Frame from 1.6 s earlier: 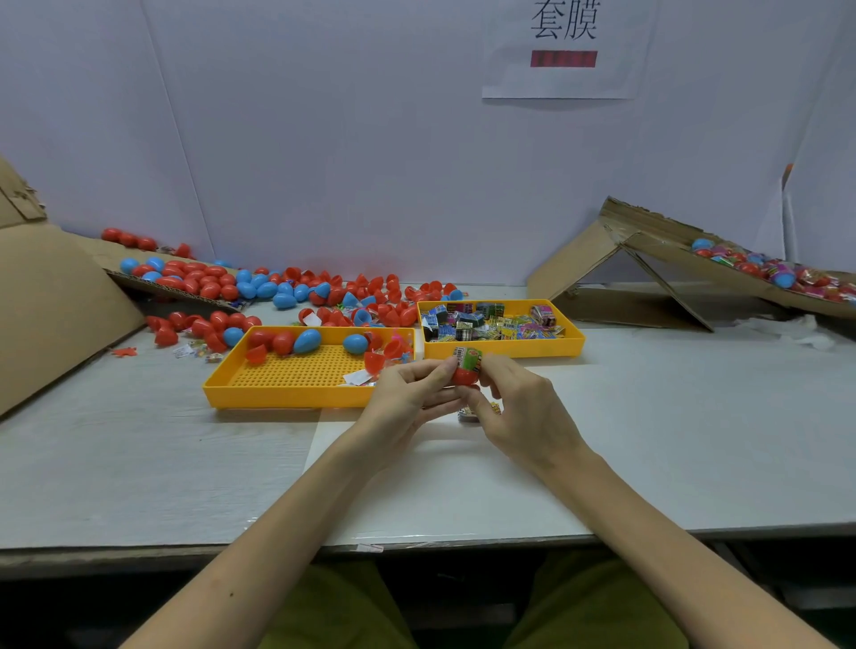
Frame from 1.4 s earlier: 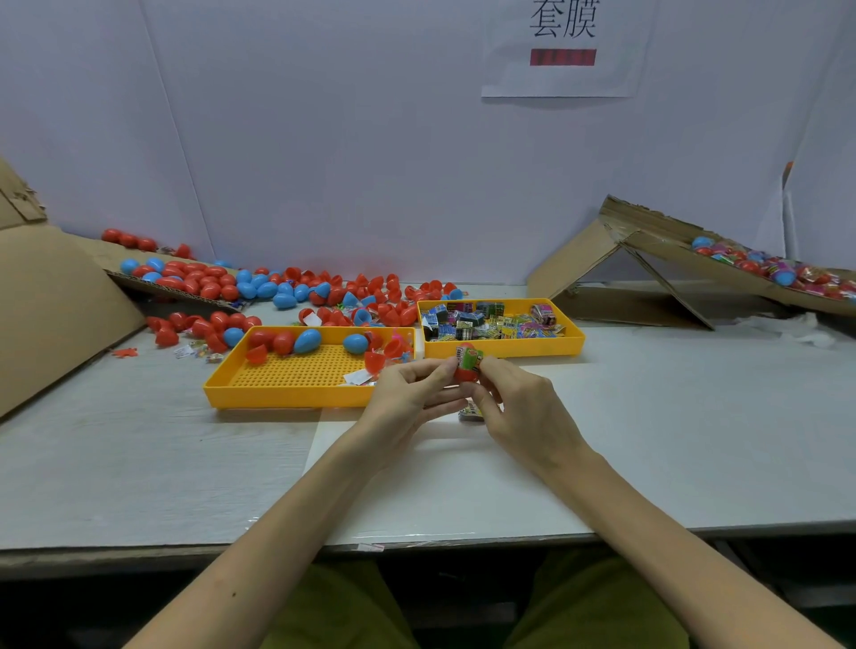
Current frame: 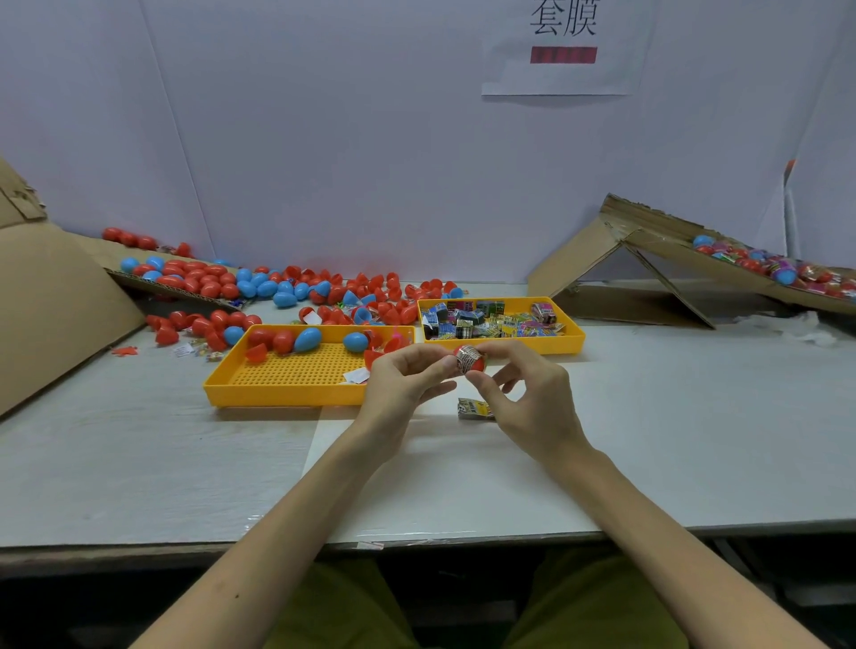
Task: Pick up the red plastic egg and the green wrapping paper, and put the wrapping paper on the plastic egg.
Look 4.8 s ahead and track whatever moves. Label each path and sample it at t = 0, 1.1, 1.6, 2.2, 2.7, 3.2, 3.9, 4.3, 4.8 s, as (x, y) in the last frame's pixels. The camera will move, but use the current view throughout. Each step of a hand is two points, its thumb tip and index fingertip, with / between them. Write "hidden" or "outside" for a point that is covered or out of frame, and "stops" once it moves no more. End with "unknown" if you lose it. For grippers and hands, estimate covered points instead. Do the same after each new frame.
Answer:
left hand: (455, 357)/(459, 358) (458, 365)/(457, 359) (454, 364)/(454, 363) (453, 365)/(453, 371) (451, 363)/(450, 376) (448, 363)/(449, 375) (465, 364)/(466, 342) (465, 363)/(466, 342) (467, 367)/(465, 355)
right hand: (467, 372)/(474, 345) (470, 377)/(478, 354) (470, 378)/(478, 349) (473, 380)/(476, 355) (471, 380)/(471, 357) (473, 378)/(472, 356) (479, 368)/(475, 348) stops

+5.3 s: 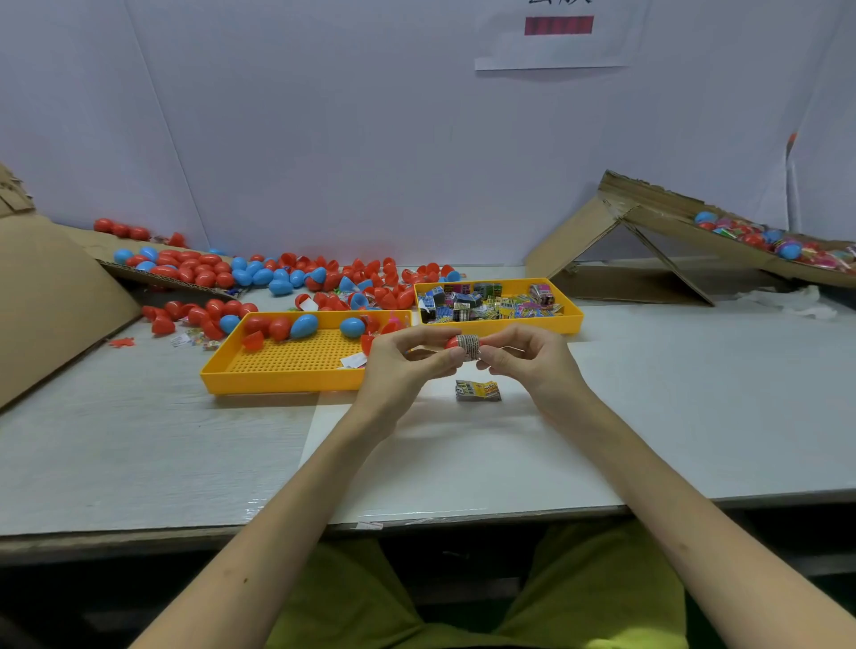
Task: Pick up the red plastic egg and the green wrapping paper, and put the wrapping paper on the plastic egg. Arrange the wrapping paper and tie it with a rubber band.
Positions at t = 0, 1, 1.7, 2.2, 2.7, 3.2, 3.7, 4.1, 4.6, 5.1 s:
red plastic egg: (464, 347) (503, 328) hidden hidden hidden hidden hidden hidden hidden hidden
green printed wrapper sleeve: (469, 347) (508, 328) hidden hidden hidden hidden hidden hidden hidden hidden
stack of pink printed wrappers: (477, 391) (477, 391) (477, 389) (475, 389) (475, 390) (486, 385) (497, 382) (497, 366) (491, 350) (480, 365)
yellow printed wrapper sleeve: (481, 388) (481, 388) (485, 387) (482, 386) (484, 387) (492, 379) (509, 374) (512, 360) (508, 343) (489, 358)
left hand: (462, 347)/(460, 331) (475, 397)/(478, 350) (471, 392)/(475, 360) (471, 393)/(471, 356) (471, 393)/(472, 361) (472, 393)/(468, 391) (468, 392)/(468, 392) (469, 391)/(471, 379) (468, 357)/(467, 334) (469, 363)/(477, 368)
right hand: (477, 349)/(479, 346) (518, 329)/(522, 328) (491, 328)/(491, 339) (492, 380)/(488, 369) (487, 383)/(485, 373) (498, 378)/(493, 364) (527, 367)/(506, 357) (528, 348)/(510, 337) (521, 334)/(514, 315) (493, 352)/(489, 324)

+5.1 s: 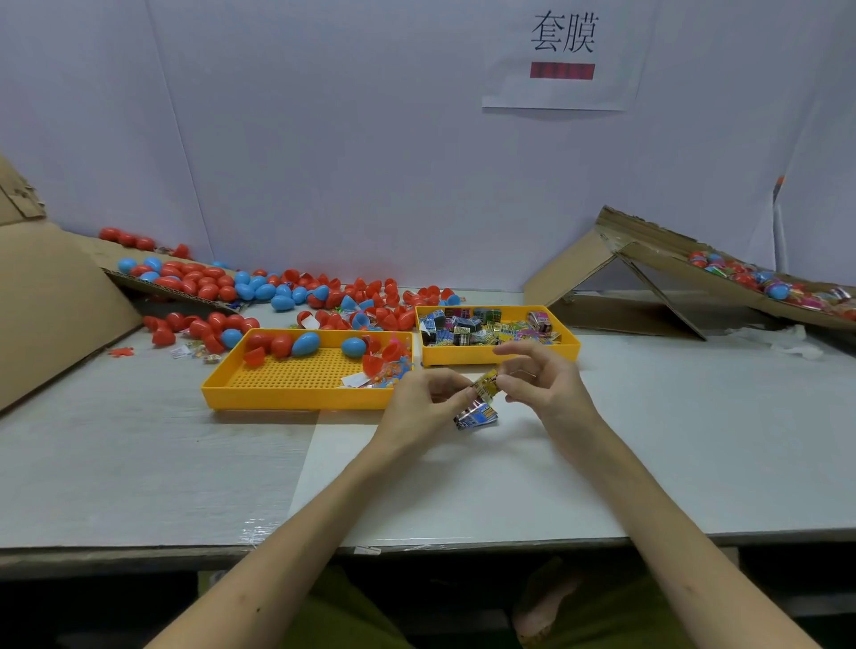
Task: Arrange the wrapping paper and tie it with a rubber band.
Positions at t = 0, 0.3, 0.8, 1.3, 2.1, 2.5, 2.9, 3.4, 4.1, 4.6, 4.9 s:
stack of pink printed wrappers: (481, 391) (480, 392) (477, 395) (477, 385) (471, 382) (469, 381) (479, 412) (479, 421) (475, 419) stops
yellow printed wrapper sleeve: (490, 384) (490, 383) (530, 369) (505, 379) hidden hidden (516, 403) stops
left hand: (470, 388)/(477, 393) (469, 390)/(473, 394) (463, 391)/(470, 396) (466, 383)/(473, 388) (459, 381)/(470, 384) (458, 379)/(465, 384) (472, 408)/(477, 413) (471, 417)/(481, 417) (464, 403)/(470, 406) (466, 416)/(473, 406) (463, 415)/(470, 405)
right hand: (493, 378)/(491, 350) (493, 379)/(495, 358) (536, 362)/(528, 344) (507, 375)/(506, 363) (479, 402)/(471, 397) (479, 412)/(473, 408) (496, 407)/(488, 400) (484, 408)/(482, 399) (485, 414)/(484, 412) (483, 415)/(481, 410) (473, 425)/(472, 407)

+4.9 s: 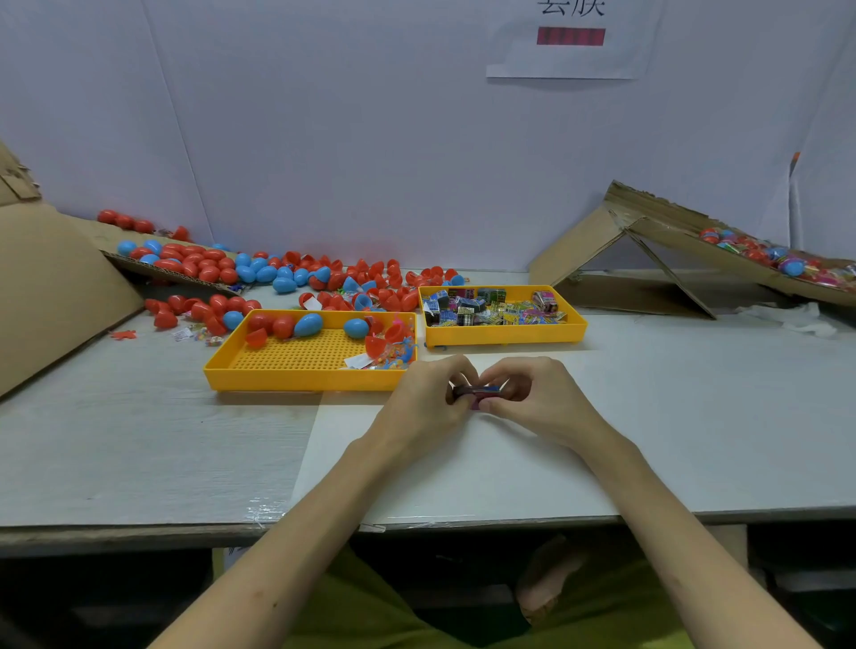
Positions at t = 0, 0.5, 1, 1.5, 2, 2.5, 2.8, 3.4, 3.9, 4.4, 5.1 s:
stack of pink printed wrappers: (477, 395) (479, 396) (478, 398) (483, 407) (486, 415) stops
stack of blue printed wrappers: (477, 389) (479, 391) (480, 391) (486, 398) (490, 402) hidden hidden hidden hidden hidden hidden
yellow printed wrapper sleeve: (521, 382) (521, 382) (521, 382) (522, 369) (518, 370) (490, 373) (489, 377) (492, 369) (480, 369) (491, 356) (489, 358)
left hand: (467, 395)/(474, 385) (469, 391)/(476, 388) (468, 392)/(479, 387) (474, 400)/(480, 401) (478, 406)/(482, 402) (497, 374)/(480, 377) (479, 373)/(481, 382) (483, 365)/(484, 375) (454, 370)/(451, 387) (473, 352)/(473, 345) (487, 371)/(478, 378)
right hand: (477, 405)/(476, 387) (481, 398)/(480, 391) (506, 355)/(500, 358) (521, 366)/(520, 370) (516, 366)/(515, 371) (486, 376)/(490, 376) (492, 370)/(489, 372) (490, 364)/(488, 363) (494, 362)/(493, 363) (501, 359)/(502, 354) (498, 358)/(496, 358)

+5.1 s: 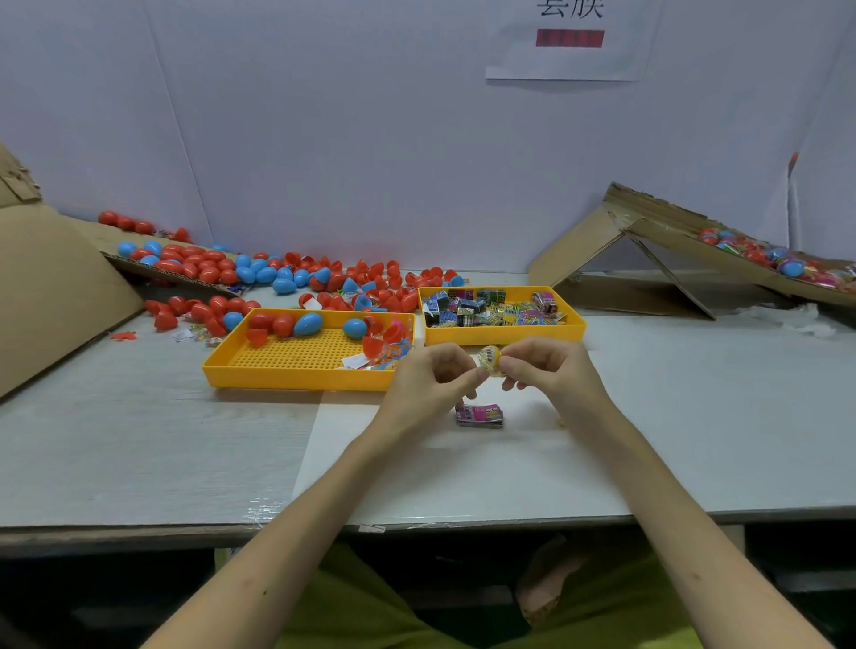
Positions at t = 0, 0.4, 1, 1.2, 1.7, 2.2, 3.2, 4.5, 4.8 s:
yellow printed wrapper sleeve: (488, 359) (488, 358) (489, 379) (487, 377) (485, 379) (484, 377) (501, 357) (498, 337) (498, 338)
blue plastic egg: (308, 325) (308, 325) (308, 325) (308, 325) (308, 325) (308, 325) (309, 323) (474, 335) (476, 335)
left hand: (486, 371)/(477, 379) (481, 371)/(480, 379) (477, 374)/(465, 394) (474, 375)/(460, 396) (473, 375)/(465, 393) (470, 370)/(462, 389) (318, 319)/(307, 309) (474, 345)/(475, 315) (476, 336)/(478, 312)
right hand: (498, 359)/(495, 359) (492, 367)/(493, 367) (490, 367)/(490, 374) (493, 365)/(490, 372) (493, 369)/(487, 373) (492, 368)/(477, 368) (506, 347)/(499, 345) (513, 342)/(501, 333) (513, 343)/(500, 335)

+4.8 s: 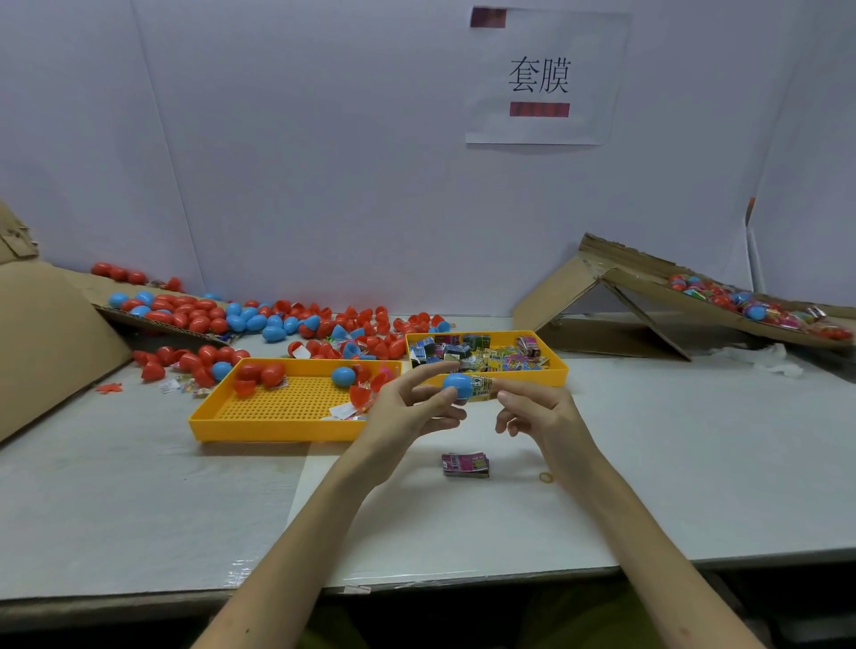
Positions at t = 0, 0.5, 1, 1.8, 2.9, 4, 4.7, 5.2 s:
yellow printed wrapper sleeve: (481, 387) (480, 386) (482, 400) (481, 404) (479, 409) (479, 413) (477, 377) (479, 370)
blue plastic egg: (459, 387) (456, 384) (463, 401) (462, 406) (461, 412) (467, 418) (469, 389) (481, 390)
left hand: (460, 387)/(461, 362) (457, 392)/(455, 364) (466, 396)/(463, 379) (472, 405)/(472, 389) (471, 411)/(473, 397) (475, 419)/(470, 406) (464, 384)/(464, 375) (471, 389)/(470, 382)
right hand: (496, 391)/(484, 384) (495, 390)/(482, 379) (490, 396)/(489, 394) (488, 397)/(485, 398) (481, 407)/(478, 407) (481, 404)/(481, 403) (478, 404)/(499, 394) (476, 409)/(495, 368)

